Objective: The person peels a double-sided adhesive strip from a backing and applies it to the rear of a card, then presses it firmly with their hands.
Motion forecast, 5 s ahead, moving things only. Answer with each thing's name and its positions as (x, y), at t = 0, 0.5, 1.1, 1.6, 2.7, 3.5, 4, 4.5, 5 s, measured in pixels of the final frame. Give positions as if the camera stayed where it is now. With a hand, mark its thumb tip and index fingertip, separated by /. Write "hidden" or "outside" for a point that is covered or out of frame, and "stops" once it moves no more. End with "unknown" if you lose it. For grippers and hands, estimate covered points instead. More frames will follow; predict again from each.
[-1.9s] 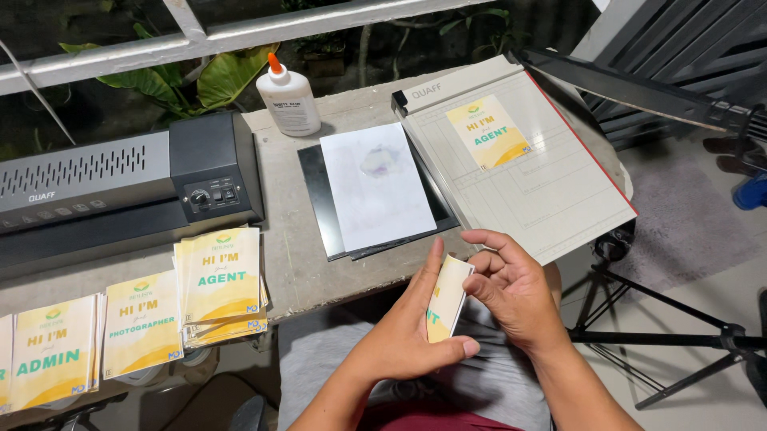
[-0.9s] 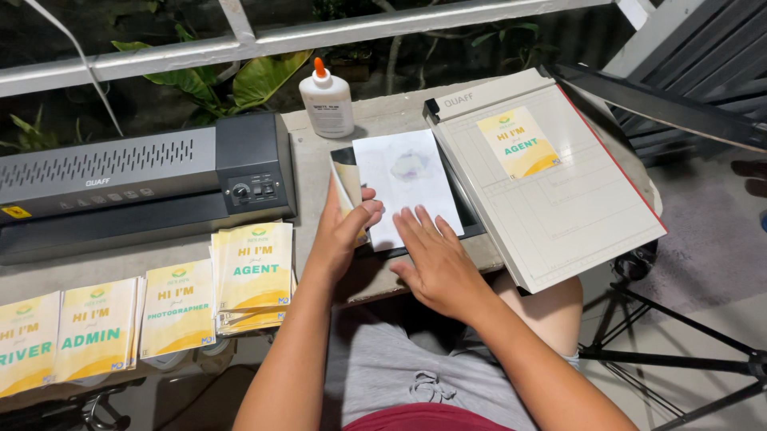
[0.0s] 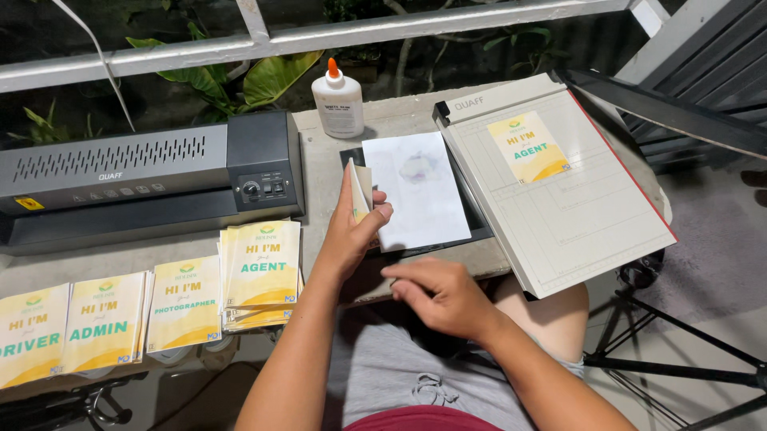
folded yellow-and-white name card: (361, 195) (395, 219) (416, 239) (423, 245) (385, 205) (373, 211) (372, 209) (366, 207) (367, 203)
left hand: (388, 206)/(349, 165) (427, 249)/(383, 170) (439, 278)/(408, 178) (443, 282)/(408, 182) (365, 210)/(356, 195) (349, 215)/(331, 193) (341, 214)/(324, 194) (336, 219)/(320, 198) (339, 222)/(348, 211)
right hand: (395, 285)/(382, 274) (425, 239)/(433, 200) (434, 244)/(436, 207) (443, 246)/(451, 206) (411, 237)/(416, 202) (407, 225)/(400, 198) (435, 193)/(423, 180) (437, 199)/(415, 175) (436, 198)/(414, 176)

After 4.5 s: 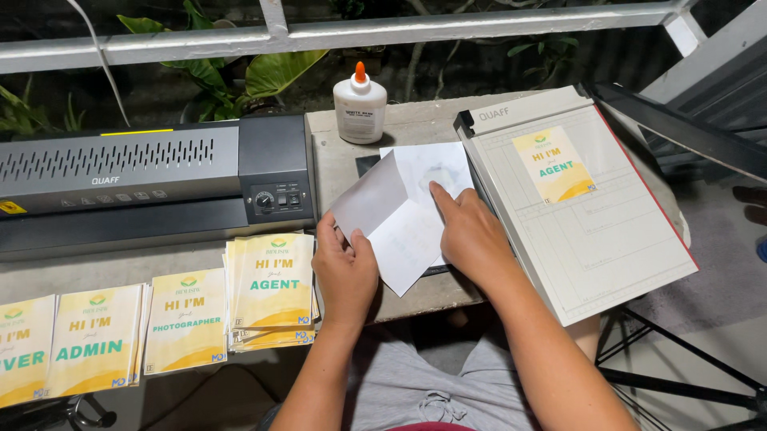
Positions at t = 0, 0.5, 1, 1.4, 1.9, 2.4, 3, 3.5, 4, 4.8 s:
left hand: (354, 235)/(337, 211) (357, 237)/(367, 226) (375, 239)/(369, 214) (381, 239)/(375, 215) (387, 240)/(366, 210) (388, 242)/(363, 210) (397, 244)/(366, 201) (397, 245)/(365, 201) (398, 245)/(365, 200) (405, 252)/(365, 202)
right hand: (461, 217)/(437, 190) (460, 216)/(436, 191) (469, 204)/(448, 197) (440, 224)/(418, 217) (412, 231)/(388, 231) (437, 216)/(418, 216) (440, 217)/(413, 217) (441, 222)/(415, 221) (435, 227)/(409, 226) (457, 234)/(416, 226)

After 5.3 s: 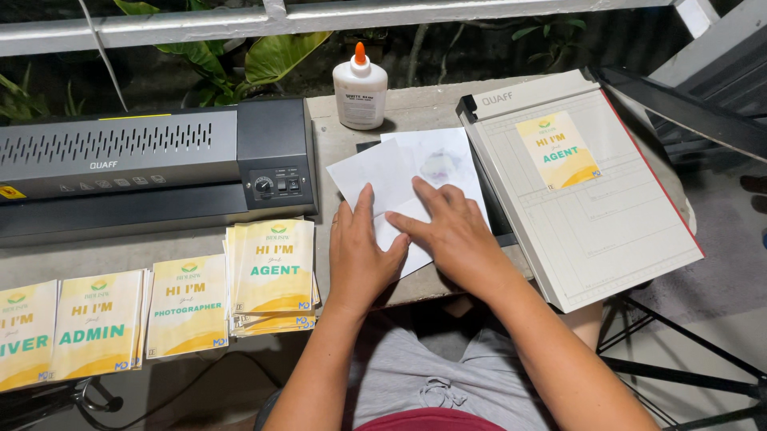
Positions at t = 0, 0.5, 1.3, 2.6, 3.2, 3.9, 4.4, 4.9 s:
right hand: (418, 229)/(395, 226) (450, 214)/(417, 208) (441, 216)/(409, 205) (450, 216)/(418, 209) (478, 204)/(442, 183) (457, 188)/(426, 178) (459, 193)/(424, 188) (447, 199)/(420, 204)

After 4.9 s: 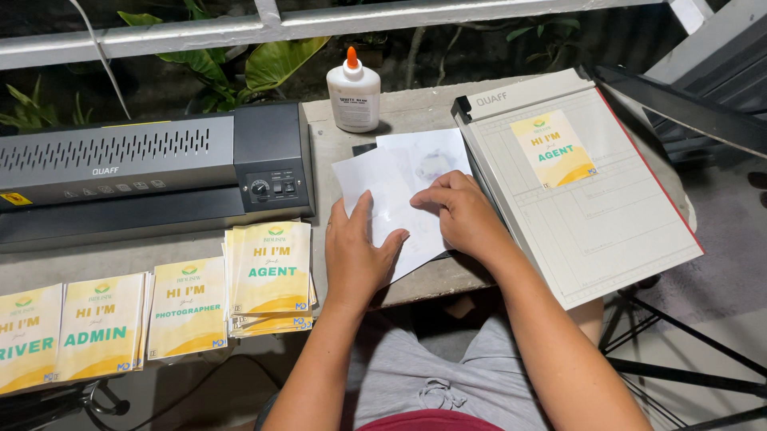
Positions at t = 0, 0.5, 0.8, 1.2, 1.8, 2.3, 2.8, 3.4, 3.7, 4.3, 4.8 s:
right hand: (442, 200)/(415, 206) (459, 227)/(431, 234) (452, 215)/(420, 216) (446, 197)/(413, 199) (463, 229)/(432, 236) (484, 246)/(443, 250) (484, 241)/(443, 245) (442, 203)/(413, 208) (450, 220)/(426, 238) (476, 234)/(433, 231) (471, 248)/(430, 256)

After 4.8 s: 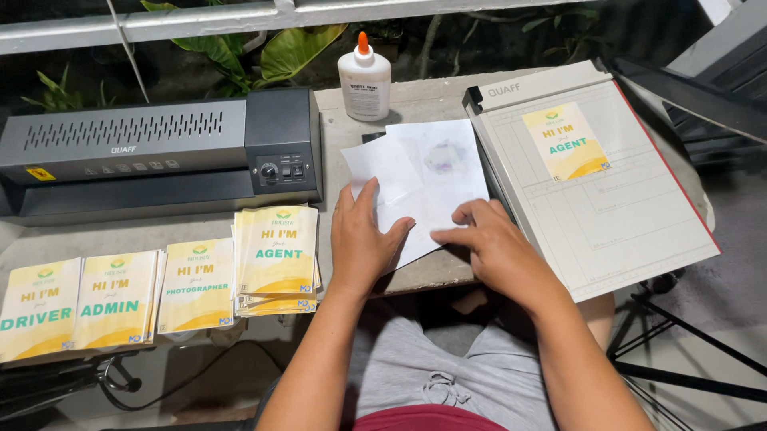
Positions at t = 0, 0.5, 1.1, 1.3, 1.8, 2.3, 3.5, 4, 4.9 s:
right hand: (478, 238)/(436, 245) (463, 204)/(420, 198) (461, 210)/(425, 211) (475, 224)/(433, 224) (489, 234)/(443, 243) (455, 210)/(425, 209) (460, 226)/(426, 218) (464, 231)/(432, 226) (446, 208)/(415, 198)

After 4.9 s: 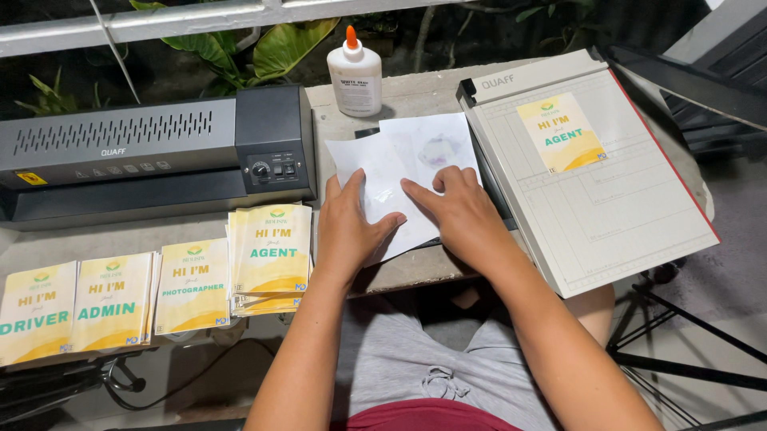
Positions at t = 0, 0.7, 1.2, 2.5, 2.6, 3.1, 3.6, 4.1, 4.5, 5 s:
left hand: (403, 219)/(359, 174) (403, 219)/(358, 174) (404, 219)/(359, 174) (403, 219)/(357, 171) (402, 218)/(356, 171) (402, 221)/(357, 172) (404, 221)/(358, 172) (380, 206)/(350, 170) (365, 210)/(340, 179) (356, 208)/(330, 178)
right hand: (440, 203)/(409, 194) (464, 223)/(430, 215) (472, 237)/(442, 243) (444, 212)/(408, 212) (448, 225)/(419, 225) (466, 243)/(424, 225) (471, 249)/(439, 247) (485, 208)/(454, 188) (466, 197)/(433, 174) (474, 215)/(473, 176)

